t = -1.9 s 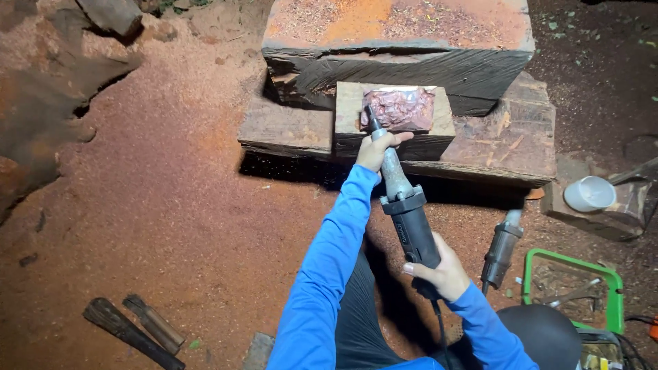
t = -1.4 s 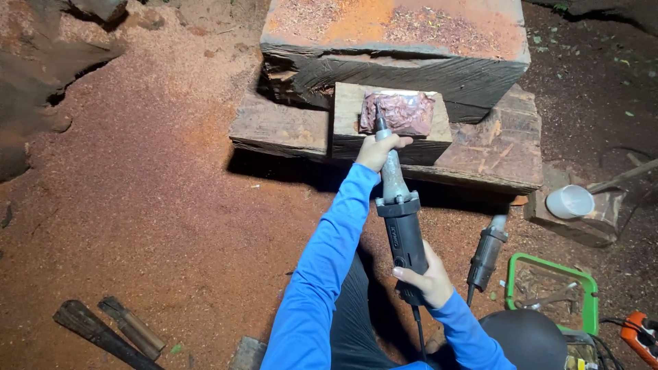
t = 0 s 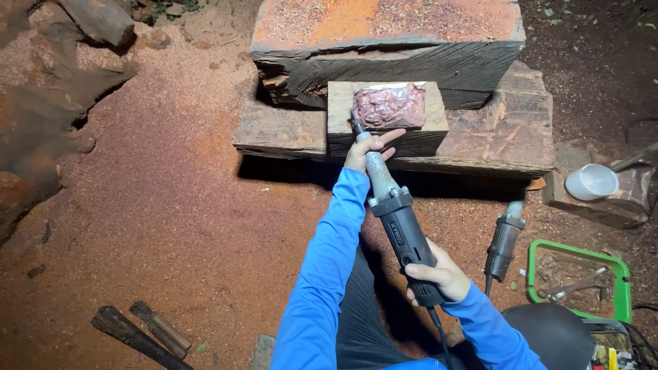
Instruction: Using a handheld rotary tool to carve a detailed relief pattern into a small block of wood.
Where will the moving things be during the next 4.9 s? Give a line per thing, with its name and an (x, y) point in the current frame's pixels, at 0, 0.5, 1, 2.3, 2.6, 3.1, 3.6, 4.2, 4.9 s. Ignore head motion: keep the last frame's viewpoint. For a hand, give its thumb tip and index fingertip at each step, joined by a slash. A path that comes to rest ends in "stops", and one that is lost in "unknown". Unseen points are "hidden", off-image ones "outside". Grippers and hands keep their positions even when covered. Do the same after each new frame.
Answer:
black and silver corded rotary tool: (394, 208) (413, 238) (382, 215) (419, 219) (417, 213) (416, 215) (416, 213) (417, 213) (428, 210)
left hand: (376, 145)/(388, 139) (419, 170)/(426, 166) (384, 143)/(392, 138) (409, 163)/(406, 157) (398, 160)/(399, 150) (405, 162)/(401, 152) (406, 164)/(403, 153) (406, 163)/(402, 153) (423, 158)/(419, 149)
right hand: (411, 271)/(403, 241) (425, 300)/(410, 273) (393, 283)/(387, 249) (421, 268)/(429, 228) (420, 255)/(424, 230) (419, 253)/(423, 228) (419, 252)/(422, 229) (421, 251)/(423, 229) (429, 248)/(430, 228)

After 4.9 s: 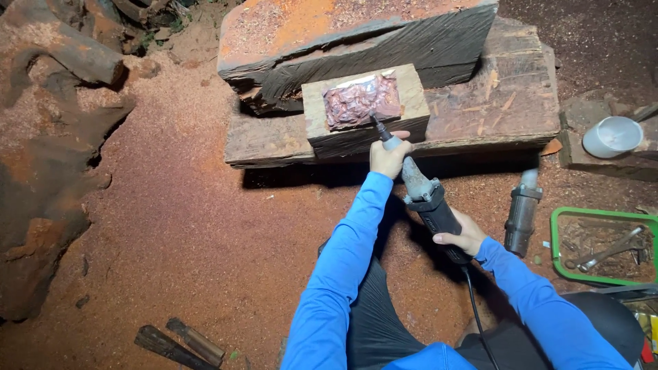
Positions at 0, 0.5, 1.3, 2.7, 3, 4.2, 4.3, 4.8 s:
black and silver corded rotary tool: (427, 199) (426, 200) (420, 197) (415, 189) (419, 193) (419, 192) (412, 196) (405, 197)
left hand: (412, 147)/(408, 137) (412, 146)/(408, 135) (406, 140)/(401, 131) (405, 128)/(397, 127) (406, 133)/(402, 129) (408, 128)/(405, 124) (403, 126)/(400, 124) (389, 123)/(397, 121)
right hand: (433, 240)/(433, 218) (431, 238)/(434, 223) (428, 237)/(433, 229) (421, 235)/(428, 230) (425, 236)/(435, 223) (421, 242)/(429, 221) (420, 261)/(427, 211) (428, 272)/(430, 204)

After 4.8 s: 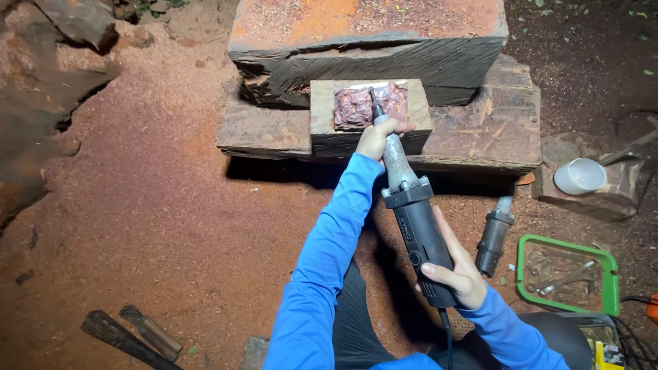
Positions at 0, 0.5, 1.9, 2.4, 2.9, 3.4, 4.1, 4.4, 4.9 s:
black and silver corded rotary tool: (409, 198) (410, 196) (412, 194) (407, 193) (407, 194) (409, 192) (410, 197) (439, 226) (435, 192)
left hand: (400, 126)/(407, 125) (399, 125)/(408, 125) (396, 123)/(396, 120) (396, 122)/(394, 122) (389, 122)/(385, 122) (398, 120)/(395, 123) (392, 128)/(395, 123) (449, 151)/(447, 154) (414, 123)/(417, 128)
right hand: (428, 271)/(435, 208) (428, 270)/(436, 208) (425, 267)/(438, 203) (419, 266)/(432, 203) (419, 268)/(432, 203) (428, 260)/(438, 202) (434, 278)/(441, 211) (442, 299)/(444, 246) (470, 275)/(474, 220)

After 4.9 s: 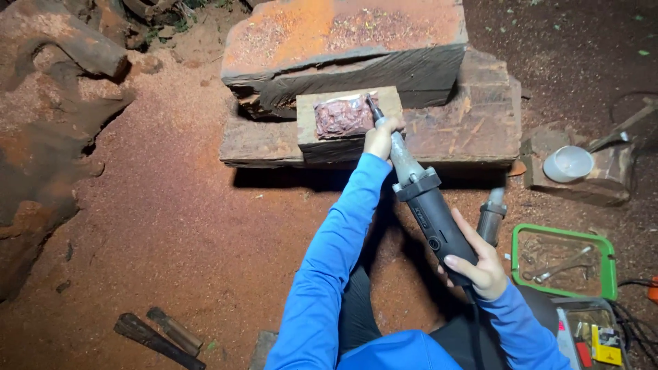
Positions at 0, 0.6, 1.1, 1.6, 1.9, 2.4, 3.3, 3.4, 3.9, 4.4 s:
black and silver corded rotary tool: (418, 188) (416, 186) (413, 185) (402, 187) (403, 187) (404, 185) (408, 182) (409, 182) (420, 177) (424, 174)
left hand: (396, 124)/(400, 128) (395, 124)/(400, 122) (388, 125)/(393, 123) (389, 126)/(395, 124) (392, 124)/(396, 126) (384, 128)/(389, 121) (384, 127)/(388, 121) (384, 127)/(387, 121) (392, 117)/(397, 117) (390, 118)/(396, 116)
right hand: (452, 264)/(455, 212) (448, 262)/(452, 208) (447, 262)/(448, 208) (431, 269)/(436, 212) (429, 269)/(436, 212) (432, 270)/(435, 211) (440, 269)/(438, 210) (440, 269)/(438, 209) (461, 258)/(455, 198) (473, 257)/(463, 195)

